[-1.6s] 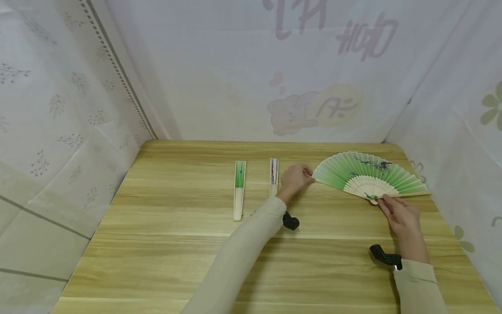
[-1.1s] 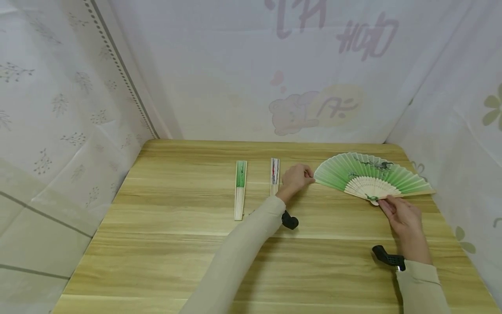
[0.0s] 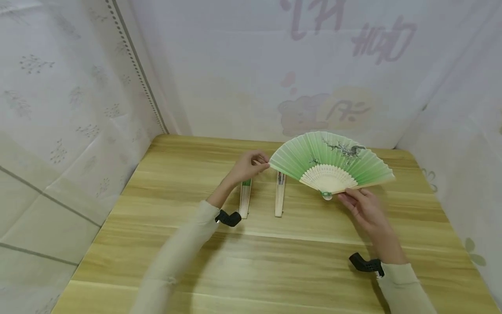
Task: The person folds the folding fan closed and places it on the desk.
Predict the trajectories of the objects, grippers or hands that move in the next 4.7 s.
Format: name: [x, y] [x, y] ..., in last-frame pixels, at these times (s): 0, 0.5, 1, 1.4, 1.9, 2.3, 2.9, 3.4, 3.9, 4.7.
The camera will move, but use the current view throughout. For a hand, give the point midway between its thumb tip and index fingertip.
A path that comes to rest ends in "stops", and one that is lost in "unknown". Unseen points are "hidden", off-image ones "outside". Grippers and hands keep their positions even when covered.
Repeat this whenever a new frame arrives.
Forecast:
green folding fan with tassel: [330, 165] [301, 161] [294, 161] [293, 161] [291, 165] [291, 165] [292, 169] [292, 171] [291, 172] [289, 175]
left hand: [263, 165] [230, 166] [225, 163] [225, 161] [230, 156] [234, 150] [247, 144] [255, 143] [261, 142] [267, 141]
right hand: [342, 190] [313, 184] [308, 184] [308, 184] [304, 185] [302, 184] [300, 184] [297, 185] [293, 187] [289, 187]

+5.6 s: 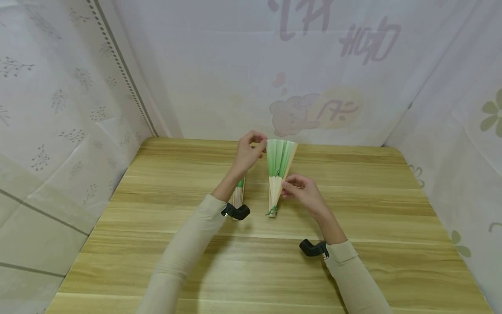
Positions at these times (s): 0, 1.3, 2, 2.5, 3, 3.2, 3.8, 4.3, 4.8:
left hand: [260, 140] [260, 138] [260, 139] [263, 140] [263, 148] [263, 148] [265, 148] [267, 150] [268, 153]

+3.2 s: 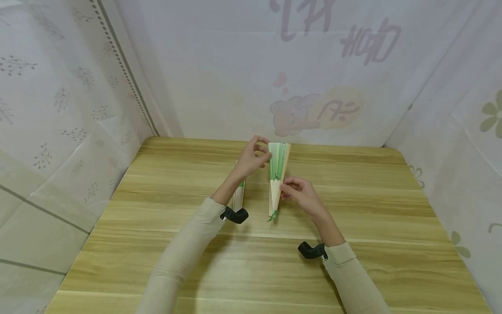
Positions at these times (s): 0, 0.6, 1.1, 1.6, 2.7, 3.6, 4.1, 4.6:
left hand: [264, 149] [266, 149] [268, 150] [268, 153] [269, 154] [267, 154] [267, 153] [270, 165]

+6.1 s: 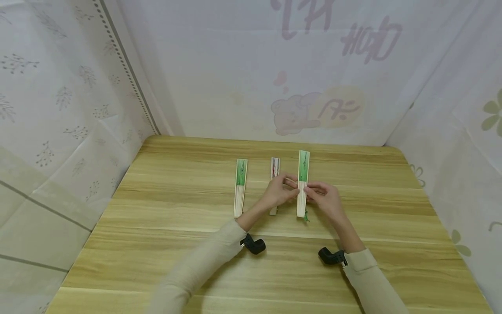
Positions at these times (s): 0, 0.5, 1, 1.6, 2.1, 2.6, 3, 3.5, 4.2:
green folding fan with tassel: [303, 183] [307, 186] [310, 189] stops
left hand: [293, 187] [298, 191] [300, 193] stops
right hand: [299, 188] [304, 191] [307, 193] [307, 197] stops

